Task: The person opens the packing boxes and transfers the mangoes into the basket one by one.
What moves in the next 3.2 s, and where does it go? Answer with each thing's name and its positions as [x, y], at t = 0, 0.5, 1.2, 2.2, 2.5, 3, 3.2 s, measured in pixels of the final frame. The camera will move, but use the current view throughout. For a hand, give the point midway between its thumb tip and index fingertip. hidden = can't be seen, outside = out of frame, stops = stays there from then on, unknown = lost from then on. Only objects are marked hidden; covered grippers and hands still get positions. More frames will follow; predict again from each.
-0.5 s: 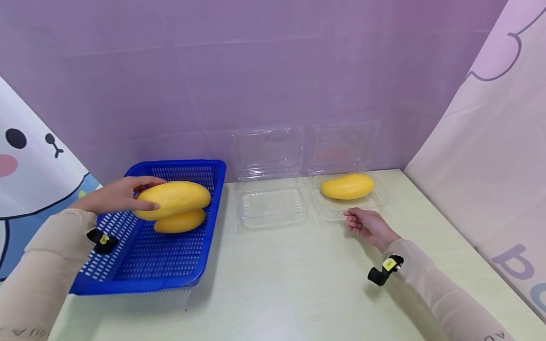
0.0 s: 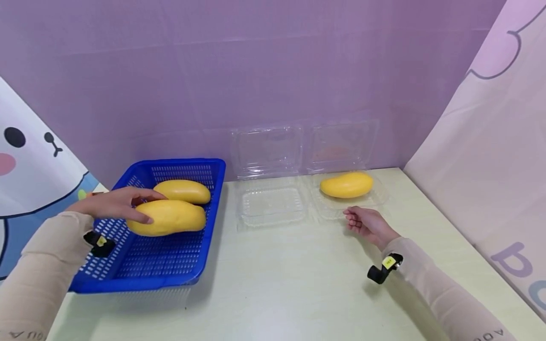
large yellow mango: [166, 217] [165, 230] [166, 234] stops
left hand: [156, 211] [156, 223] [158, 229] [164, 216] [178, 206] [208, 195] [218, 192]

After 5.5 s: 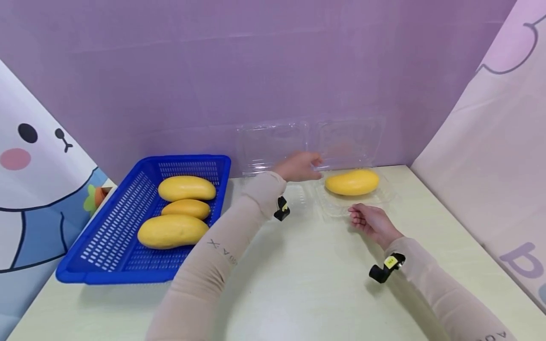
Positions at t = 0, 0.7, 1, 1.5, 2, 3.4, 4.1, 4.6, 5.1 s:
medium yellow mango: [352, 183] [353, 181] [353, 182] [354, 182] [355, 182] [355, 182] [359, 177] [357, 172] [347, 168]
left hand: [322, 170] [336, 179] [340, 182] [345, 184] [347, 184] [346, 185] [349, 182] [345, 177] [334, 171]

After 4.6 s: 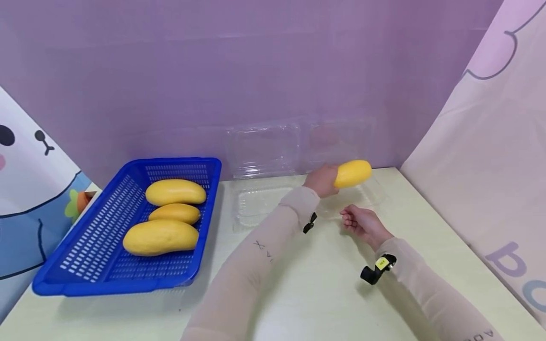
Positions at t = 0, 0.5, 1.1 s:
medium yellow mango: [348, 174] [338, 170] [314, 175]
left hand: [337, 180] [325, 174] [302, 177]

